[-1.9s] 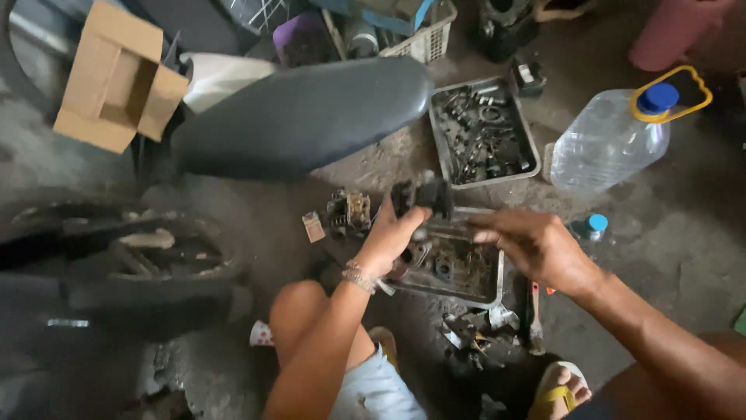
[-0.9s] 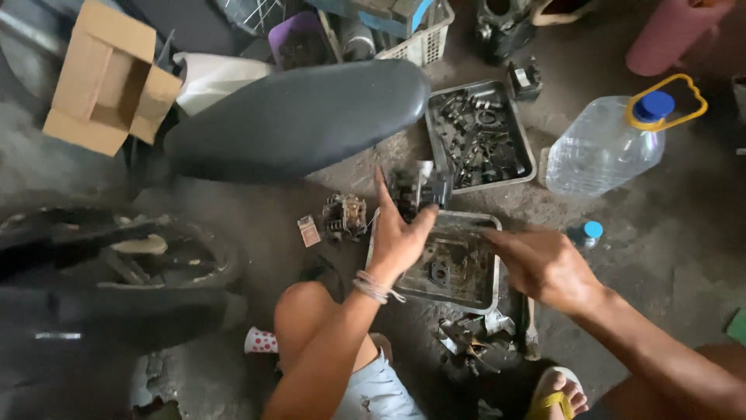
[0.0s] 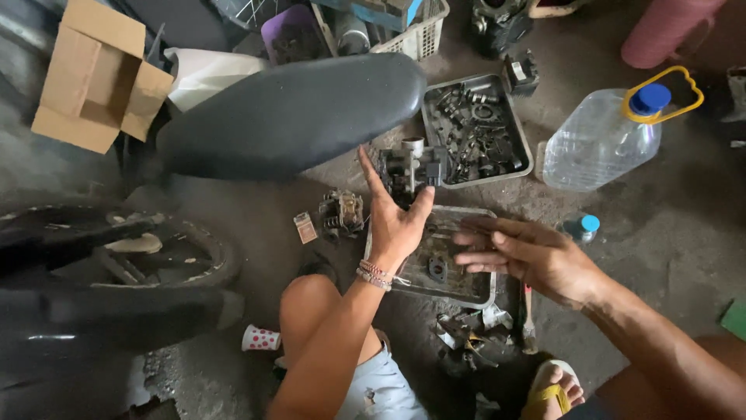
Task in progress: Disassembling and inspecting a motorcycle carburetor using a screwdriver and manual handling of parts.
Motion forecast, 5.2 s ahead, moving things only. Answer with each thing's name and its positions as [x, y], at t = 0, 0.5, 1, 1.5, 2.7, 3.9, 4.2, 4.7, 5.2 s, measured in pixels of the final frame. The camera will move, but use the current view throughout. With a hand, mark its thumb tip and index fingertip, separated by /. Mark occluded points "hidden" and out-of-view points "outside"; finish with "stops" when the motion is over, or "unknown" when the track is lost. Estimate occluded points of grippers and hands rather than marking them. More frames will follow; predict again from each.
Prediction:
metal carburetor body: [413, 168] [414, 172] [424, 189] [422, 171] [413, 170] [426, 173] [431, 175] [419, 166] [432, 166]
intake manifold with rubber collar: hidden hidden [424, 238] hidden [425, 230] [432, 230] [437, 230] [430, 221] [451, 222]
thin screwdriver: [469, 228] [471, 234] [472, 218] [470, 217] [475, 209] [473, 206] [474, 219] [518, 188] hidden
left hand: [435, 188]/[359, 148] [432, 186]/[362, 139] [434, 204]/[389, 167] [437, 191]/[370, 153] [433, 189]/[364, 157] [437, 192]/[383, 154] [445, 194]/[385, 160] [415, 189]/[417, 174] [416, 185]/[423, 172]
right hand: [498, 236]/[471, 221] [496, 238]/[479, 236] [494, 236]/[483, 230] [503, 235]/[484, 224] [502, 227]/[485, 224] [489, 224]/[489, 200] [488, 237]/[476, 222] [526, 199]/[511, 191] [435, 242]/[469, 194]

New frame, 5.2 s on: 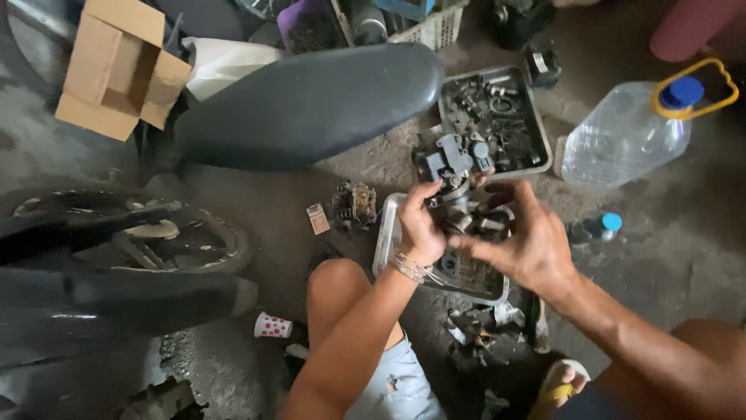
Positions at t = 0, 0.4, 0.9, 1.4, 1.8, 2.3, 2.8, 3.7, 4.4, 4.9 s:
metal carburetor body: [450, 161] [455, 161] [453, 162] [455, 176] [453, 172] [453, 168] [451, 177] [448, 192] [437, 190] [382, 161]
intake manifold with rubber collar: [469, 218] [475, 218] [468, 227] [483, 221] [491, 202] [496, 186] [504, 190] [500, 203] [511, 209] [500, 230]
thin screwdriver: hidden hidden hidden hidden hidden hidden hidden [535, 192] [567, 198] [512, 214]
left hand: [434, 180]/[440, 168] [462, 185]/[449, 142] [454, 183]/[420, 129] [457, 168]/[425, 145] [462, 170]/[414, 133] [465, 172]/[408, 137] [475, 195]/[440, 149] [455, 225]/[462, 163] [435, 217]/[430, 155] [375, 179]/[381, 181]
right hand: [453, 239]/[488, 191] [448, 239]/[473, 207] [449, 240]/[467, 214] [470, 242]/[488, 204] [462, 224]/[504, 157] [465, 208]/[504, 158] [474, 218]/[507, 163] [495, 232]/[508, 184] [516, 231]/[517, 172] [495, 251]/[498, 221]

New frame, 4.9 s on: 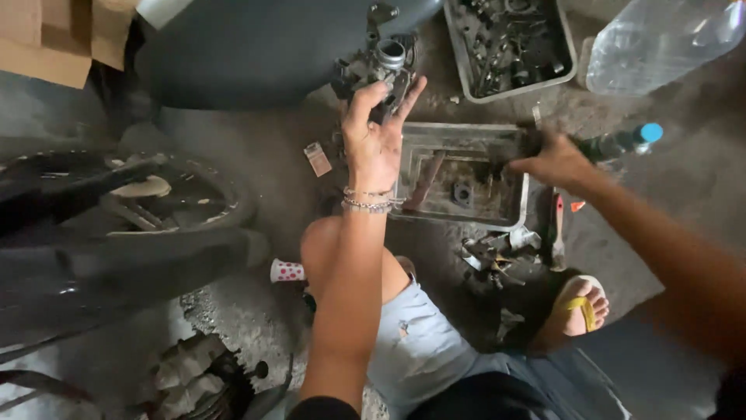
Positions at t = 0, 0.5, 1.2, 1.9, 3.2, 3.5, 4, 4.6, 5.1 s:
metal carburetor body: [380, 70] [407, 67] [473, 79] [515, 95] [531, 115] [532, 117] [516, 103] [522, 97] [506, 83]
intake manifold with rubber collar: [525, 145] [446, 150] hidden hidden hidden hidden hidden hidden hidden
thin screwdriver: [540, 124] hidden hidden [611, 105] [646, 176] [649, 181] [655, 147] [631, 124] [605, 99]
left hand: [374, 95]/[380, 97] [405, 102]/[400, 68] [454, 117]/[450, 5] [481, 110]/[514, 52] [480, 144]/[518, 31] [480, 143]/[518, 32] [465, 114]/[486, 68] [471, 74]/[495, 55] [540, 110]/[505, 73]
right hand: [518, 169]/[521, 134] [429, 163]/[460, 137] [494, 106]/[500, 106] [527, 125]/[551, 86] [548, 147]/[584, 100] [552, 151]/[586, 103] [551, 123]/[579, 80] [550, 100]/[563, 73] [546, 122]/[549, 99]

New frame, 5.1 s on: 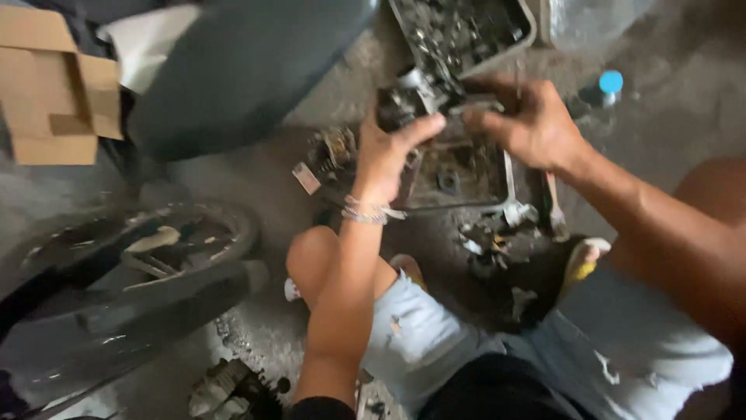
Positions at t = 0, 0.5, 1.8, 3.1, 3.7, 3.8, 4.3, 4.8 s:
metal carburetor body: [420, 99] [388, 88] [421, 127] [427, 130] [432, 133] [433, 132] stops
small plastic bottle of green liquid with light blue cap: [590, 97] [590, 97] [480, 222] [483, 219] [499, 212] [504, 203] [513, 211] [516, 212]
left hand: [449, 120]/[418, 90] [413, 104]/[387, 86] [427, 150]/[413, 113] [438, 152]/[426, 124] [440, 150]/[416, 126] [437, 151]/[415, 126] [438, 142]/[430, 136] [433, 132]/[438, 139]
right hand: [470, 125]/[470, 100] [512, 207]/[531, 201] [462, 211]/[473, 217] [455, 208]/[470, 214] [477, 191]/[479, 210] [483, 190]/[482, 209] [469, 199]/[481, 206] [488, 199]/[485, 210]

